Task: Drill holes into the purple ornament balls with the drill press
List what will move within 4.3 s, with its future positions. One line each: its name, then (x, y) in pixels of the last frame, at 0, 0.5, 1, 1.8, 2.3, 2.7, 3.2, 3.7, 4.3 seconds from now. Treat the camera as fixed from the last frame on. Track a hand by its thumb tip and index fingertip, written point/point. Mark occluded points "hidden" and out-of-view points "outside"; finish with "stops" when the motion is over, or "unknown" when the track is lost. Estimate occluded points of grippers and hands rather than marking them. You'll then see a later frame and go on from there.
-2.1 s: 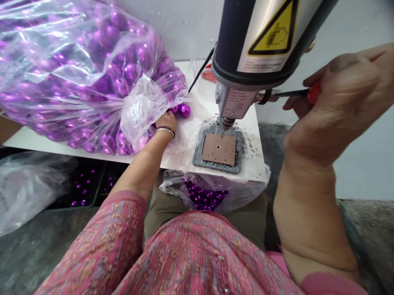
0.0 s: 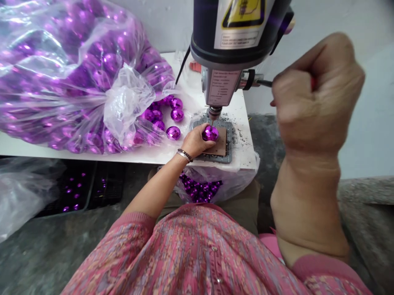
drill press feed lever with red grip: (286, 85) (275, 105) (277, 79) (282, 77) (282, 72) (283, 71) (278, 80) (273, 106) (278, 78)
shiny purple ornament ball: (177, 115) (177, 115) (177, 115) (177, 115) (198, 128) (205, 131) (211, 134) (211, 134) (207, 135)
left hand: (213, 142)/(212, 129) (213, 143)/(210, 125) (213, 145)/(211, 127) (179, 125)/(178, 111) (198, 125)/(202, 124) (207, 136)/(206, 126) (213, 140)/(212, 124) (213, 141)/(212, 124) (213, 145)/(211, 126)
right hand: (283, 75)/(295, 80) (268, 104)/(255, 107) (304, 55)/(272, 84) (318, 35)/(283, 71) (314, 12)/(289, 59) (315, 18)/(297, 57) (293, 57)/(290, 80) (268, 106)/(260, 110) (315, 50)/(279, 82)

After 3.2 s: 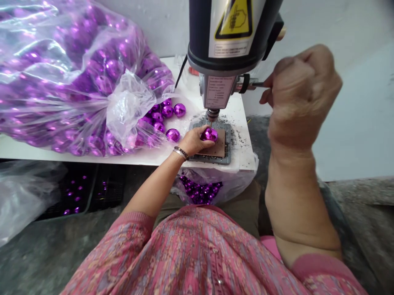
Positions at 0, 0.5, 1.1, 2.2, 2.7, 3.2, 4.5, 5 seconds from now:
drill press feed lever with red grip: (271, 84) (267, 108) (271, 82) (274, 82) (273, 83) (269, 87) (269, 87) (282, 61)
shiny purple ornament ball: (173, 135) (173, 135) (173, 135) (196, 131) (193, 145) (140, 185) hidden hidden
shiny purple ornament ball: hidden hidden hidden hidden hidden hidden (183, 132) (195, 131)
left hand: (212, 142)/(211, 126) (212, 142)/(211, 126) (212, 146)/(210, 128) (191, 124)/(196, 129) (192, 146)/(195, 130) (135, 183)/(142, 178) (180, 128)/(188, 129) (197, 131)/(193, 126)
right hand: (283, 63)/(283, 84) (262, 108)/(256, 112) (304, 56)/(272, 85) (307, 41)/(281, 77) (309, 46)/(282, 78) (308, 53)/(275, 83) (301, 59)/(280, 87) outside/(289, 43)

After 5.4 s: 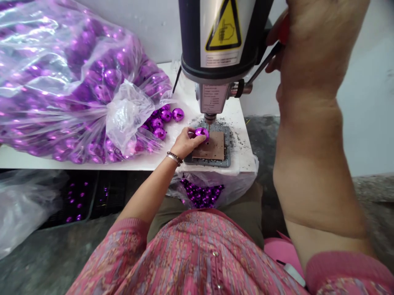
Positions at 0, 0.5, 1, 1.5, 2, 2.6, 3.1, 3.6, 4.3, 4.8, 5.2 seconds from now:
drill press feed lever with red grip: (277, 48) (274, 69) (270, 89) (267, 108) (259, 115) (270, 82) (267, 83) (269, 80) (268, 83) (267, 107) (258, 113)
shiny purple ornament ball: (201, 134) (204, 137) (209, 139) (209, 138) (210, 139) (209, 152) hidden hidden hidden hidden hidden
shiny purple ornament ball: (178, 115) (178, 115) (178, 115) (178, 115) (178, 115) (178, 115) (179, 114) (198, 135) (206, 140) stops
left hand: (205, 138)/(198, 132) (207, 143)/(203, 133) (212, 148)/(210, 132) (213, 148)/(211, 133) (213, 148)/(211, 133) (202, 161)/(206, 143) (184, 118)/(180, 111) (201, 137)/(201, 132) (207, 147)/(206, 132) (210, 148)/(209, 131) (210, 148)/(210, 132)

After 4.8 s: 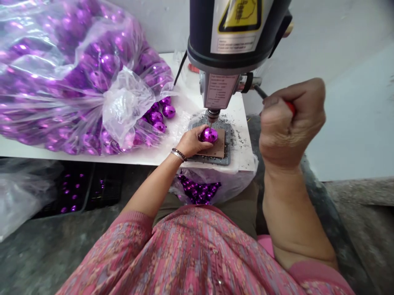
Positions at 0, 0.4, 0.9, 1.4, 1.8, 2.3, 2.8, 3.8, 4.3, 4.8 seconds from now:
drill press feed lever with red grip: (277, 103) (265, 110) (283, 68) (280, 76) (279, 78) (278, 82) (276, 83) (290, 53) (291, 48) (292, 42)
shiny purple ornament ball: (209, 135) (209, 136) (205, 141) (217, 176) hidden hidden hidden hidden hidden hidden
shiny purple ornament ball: (169, 111) (169, 111) (169, 111) (170, 111) (184, 116) (155, 177) hidden hidden hidden hidden
shiny purple ornament ball: hidden hidden hidden hidden hidden hidden hidden (193, 133) (204, 133) (208, 135)
left hand: (210, 144)/(210, 127) (210, 144)/(211, 128) (205, 150)/(210, 133) (171, 113)/(169, 103) (186, 124)/(185, 107) (152, 180)/(159, 166) (131, 157)/(132, 150) (195, 128)/(196, 130) (207, 139)/(205, 128) (211, 144)/(210, 125)
right hand: (272, 98)/(270, 107) (266, 115)/(256, 117) outside/(305, 50) (325, 23)/(292, 68) (320, 33)/(292, 71) (325, 38)/(294, 72) (325, 41)/(285, 76) outside/(324, 27) unknown

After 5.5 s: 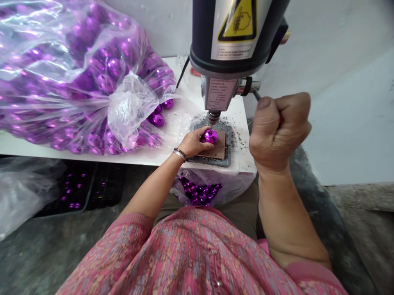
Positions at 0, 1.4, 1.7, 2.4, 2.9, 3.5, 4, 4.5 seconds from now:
drill press feed lever with red grip: (265, 105) (274, 85) (274, 88) (275, 86) (278, 83) (278, 84) (266, 100) (260, 107)
shiny purple ornament ball: hidden hidden (178, 129) (201, 142) (204, 136) (214, 136) (211, 136) (209, 137)
left hand: (212, 146)/(212, 128) (165, 124)/(164, 113) (186, 133)/(186, 123) (202, 146)/(206, 133) (203, 142)/(200, 131) (210, 145)/(212, 130) stops
right hand: (271, 98)/(262, 116) (317, 35)/(289, 79) (310, 42)/(299, 75) (299, 44)/(290, 78) (301, 25)/(303, 66) (308, 27)/(303, 71) (277, 95)/(268, 111) (263, 116)/(256, 118)

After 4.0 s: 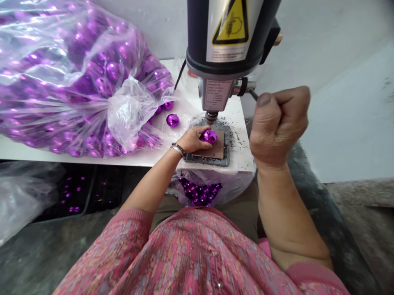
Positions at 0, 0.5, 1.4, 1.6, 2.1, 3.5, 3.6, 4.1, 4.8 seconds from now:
drill press feed lever with red grip: (260, 101) (256, 107) (264, 86) (266, 87) (266, 87) (270, 89) (271, 87) (274, 80) (257, 105)
shiny purple ornament ball: (209, 137) (207, 137) (201, 163) (199, 201) hidden hidden hidden hidden hidden
shiny purple ornament ball: (173, 120) (173, 120) (173, 120) (175, 117) (188, 127) (205, 132) (205, 133) (209, 136) (209, 138)
left hand: (211, 146)/(212, 131) (211, 147)/(213, 131) (187, 128)/(188, 121) (179, 117)/(173, 112) (189, 126)/(191, 123) (206, 137)/(206, 130) (205, 138)/(206, 131) (209, 146)/(210, 129) (211, 147)/(211, 132)
right hand: (271, 95)/(263, 111) (258, 116)/(252, 118) (306, 34)/(284, 82) (305, 41)/(282, 84) (304, 45)/(282, 85) (290, 49)/(285, 86) (291, 34)/(293, 76) (294, 21)/(299, 65) (266, 106)/(256, 115)

